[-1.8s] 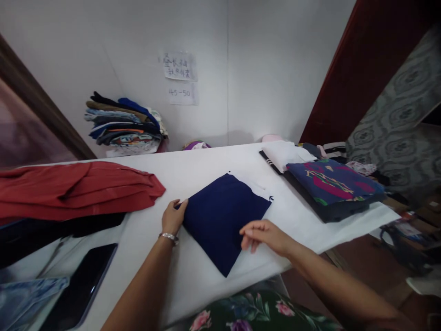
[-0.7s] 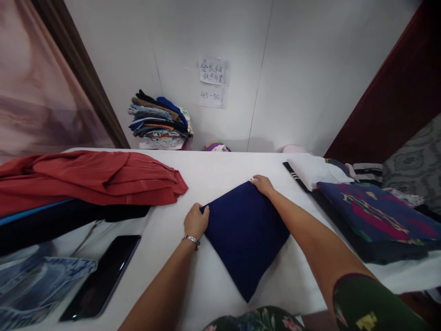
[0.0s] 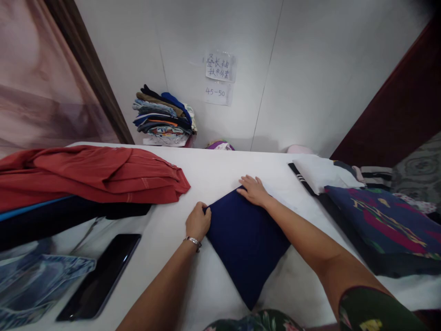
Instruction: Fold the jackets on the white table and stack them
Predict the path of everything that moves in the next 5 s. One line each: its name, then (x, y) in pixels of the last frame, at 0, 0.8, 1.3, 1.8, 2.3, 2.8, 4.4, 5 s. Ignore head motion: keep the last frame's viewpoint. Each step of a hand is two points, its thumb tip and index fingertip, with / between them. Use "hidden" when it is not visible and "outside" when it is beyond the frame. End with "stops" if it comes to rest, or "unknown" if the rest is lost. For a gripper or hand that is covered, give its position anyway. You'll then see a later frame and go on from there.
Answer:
right hand: (240, 188)/(239, 181) (275, 202)/(273, 195) (308, 243)/(308, 236) (285, 239)/(278, 241) (276, 228)/(267, 231) (267, 229)/(263, 228) unknown

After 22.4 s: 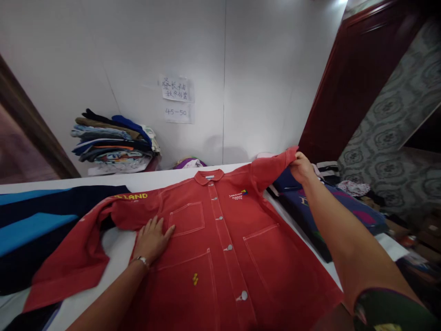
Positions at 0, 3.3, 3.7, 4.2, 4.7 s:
red button-up jacket: (224, 244) (208, 257) (207, 244) (209, 242) (207, 262)
right hand: (287, 163)/(292, 161) (225, 208)/(228, 200) (241, 230)/(244, 217) (251, 223)/(251, 213) (272, 266)/(265, 243)

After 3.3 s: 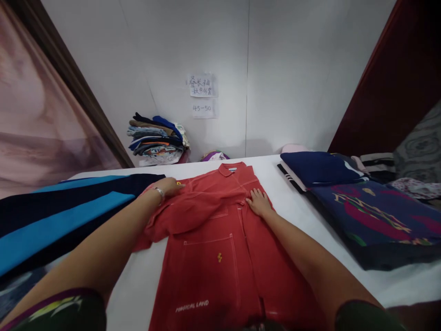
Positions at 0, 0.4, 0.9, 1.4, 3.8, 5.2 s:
red button-up jacket: (231, 239) (230, 228) (231, 227) (230, 243) (231, 251) (233, 250)
right hand: (246, 198)/(249, 190) (262, 219)/(265, 208) (272, 214)/(273, 204) (293, 257)/(287, 235) (287, 225)/(269, 227) (264, 193)/(263, 193)

